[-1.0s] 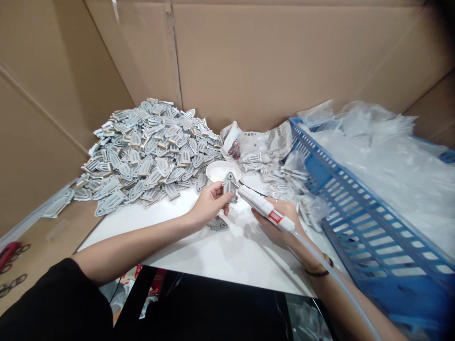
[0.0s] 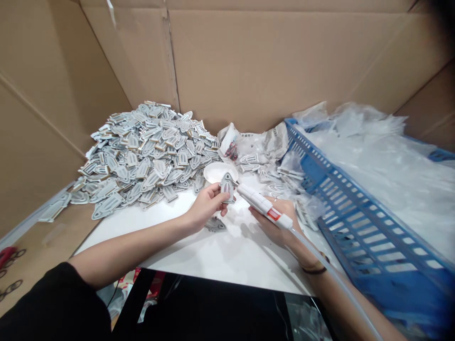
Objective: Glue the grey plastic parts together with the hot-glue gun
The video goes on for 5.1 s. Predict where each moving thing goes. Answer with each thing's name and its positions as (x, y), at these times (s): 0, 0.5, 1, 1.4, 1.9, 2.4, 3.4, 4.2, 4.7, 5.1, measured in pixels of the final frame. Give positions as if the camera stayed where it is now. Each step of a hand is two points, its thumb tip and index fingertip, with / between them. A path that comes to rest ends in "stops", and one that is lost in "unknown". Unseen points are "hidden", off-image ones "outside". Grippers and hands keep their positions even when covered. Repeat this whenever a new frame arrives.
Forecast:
white hot-glue gun: (262, 205) (273, 199) (271, 201) (259, 207) (261, 207) (262, 206) (270, 200) (265, 202) (269, 197) (270, 196)
grey pointed plastic part: (227, 189) (229, 195) (224, 197) (225, 195) (226, 196) (227, 195) (216, 187) (137, 166) hidden hidden
left hand: (233, 194)/(231, 194) (232, 202)/(230, 204) (228, 191)/(224, 193) (229, 189)/(223, 188) (231, 190)/(226, 189) (230, 192)/(225, 188) (217, 184)/(217, 185) (147, 163)/(141, 160) (185, 158)/(184, 161) (208, 228)/(215, 219)
right hand: (252, 208)/(263, 221) (257, 200)/(262, 213) (256, 203)/(260, 214) (248, 211)/(261, 222) (250, 211)/(262, 223) (250, 211)/(264, 223) (255, 204)/(266, 218) (255, 205)/(270, 220) (258, 200)/(272, 215) (259, 199)/(275, 215)

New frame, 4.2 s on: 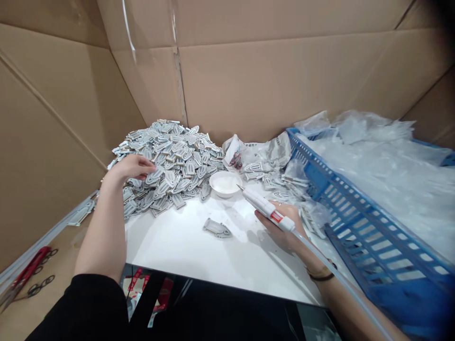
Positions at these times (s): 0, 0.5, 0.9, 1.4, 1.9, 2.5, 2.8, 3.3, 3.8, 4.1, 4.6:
white hot-glue gun: (267, 208) (271, 203) (272, 203) (274, 202) (264, 212) (260, 215) (261, 216) (261, 216) (264, 215) (266, 214) (272, 209)
grey pointed plastic part: (218, 228) (218, 228) (222, 229) (230, 197) (226, 195) (228, 200) (229, 199) (228, 198) (229, 198) (228, 199) (231, 210)
left hand: (159, 173)/(155, 171) (193, 168)/(192, 171) (215, 233)/(221, 225) (234, 198)/(226, 199) (229, 195)/(229, 195) (236, 201)/(234, 199) (235, 201)/(235, 199) (236, 201)/(235, 198) (236, 199)/(234, 198) (235, 199)/(232, 199) (232, 215)/(229, 217)
right hand: (257, 211)/(272, 226) (261, 206)/(275, 221) (262, 205)/(278, 220) (263, 204)/(278, 219) (255, 214)/(266, 226) (255, 221)/(262, 229) (255, 223)/(263, 230) (255, 222)/(264, 231) (256, 217)/(265, 228) (256, 216)/(266, 227) (260, 210)/(269, 223)

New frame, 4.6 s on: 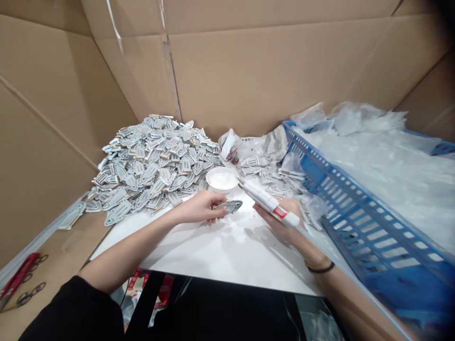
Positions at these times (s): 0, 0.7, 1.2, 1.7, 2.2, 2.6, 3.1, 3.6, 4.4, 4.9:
white hot-glue gun: (270, 204) (263, 211) (263, 211) (263, 211) (263, 210) (264, 210) (269, 203) (267, 203) (281, 191) (286, 185)
grey pointed plastic part: (229, 207) (223, 197) (226, 201) (225, 201) (225, 198) (225, 200) (227, 200) (162, 167) hidden hidden
left hand: (230, 211)/(227, 214) (231, 192)/(222, 193) (234, 197)/(224, 196) (234, 197)/(224, 196) (231, 196)/(224, 196) (233, 198)/(224, 196) (232, 198)/(225, 197) (167, 168)/(161, 167) (127, 154)/(122, 163) (257, 174)/(254, 178)
right hand: (258, 205)/(267, 218) (251, 212)/(262, 224) (253, 215)/(265, 226) (254, 216)/(265, 225) (252, 212)/(263, 224) (251, 212)/(264, 223) (257, 205)/(270, 218) (257, 205)/(270, 219) (269, 192)/(279, 207) (277, 185)/(279, 198)

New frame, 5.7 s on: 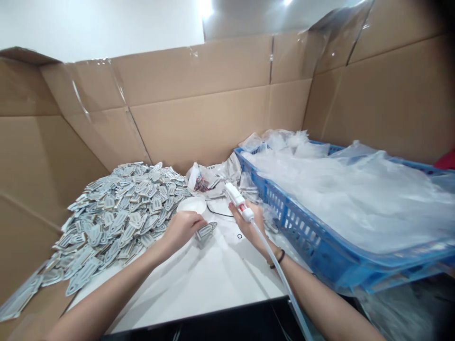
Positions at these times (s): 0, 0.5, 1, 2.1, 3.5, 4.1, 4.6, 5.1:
white hot-glue gun: (239, 202) (240, 202) (239, 201) (236, 206) (232, 205) (229, 206) (227, 207) (233, 205)
small clear plastic bag: (205, 233) (204, 235) (198, 234) (200, 248) (193, 243) (235, 233) (292, 134) hidden
grey pointed plastic part: (206, 230) (203, 232) (197, 227) (194, 242) hidden (209, 241) (209, 241) (211, 234)
left hand: (206, 221)/(203, 229) (202, 222)/(198, 231) (197, 223)/(195, 232) (192, 235)/(190, 230) (193, 219)/(196, 220) (249, 199)/(255, 211) (266, 143)/(269, 135) (220, 235)/(216, 228)

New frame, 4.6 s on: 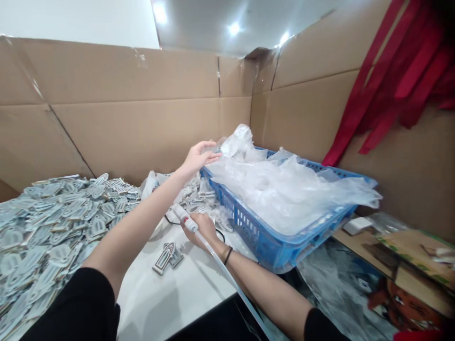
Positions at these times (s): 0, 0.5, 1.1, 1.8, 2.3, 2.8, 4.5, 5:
grey pointed plastic part: (164, 259) (165, 252) (162, 261) (155, 263) (156, 266) (157, 263) stops
left hand: (214, 152)/(217, 144) (175, 249)/(173, 243) (169, 268)/(173, 246) (152, 259)/(155, 258) (152, 265)/(157, 259) (147, 231)/(150, 228) (154, 245)/(153, 248) (152, 270)/(163, 270)

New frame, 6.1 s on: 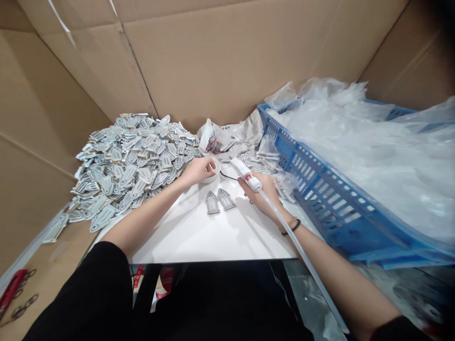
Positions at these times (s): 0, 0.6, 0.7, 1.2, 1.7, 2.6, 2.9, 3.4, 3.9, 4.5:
left hand: (213, 173)/(214, 170) (211, 175)/(212, 173) (211, 175)/(211, 175) (209, 166)/(204, 162) (206, 163)/(203, 160) (206, 165)/(212, 163) (204, 165)/(204, 166) unknown

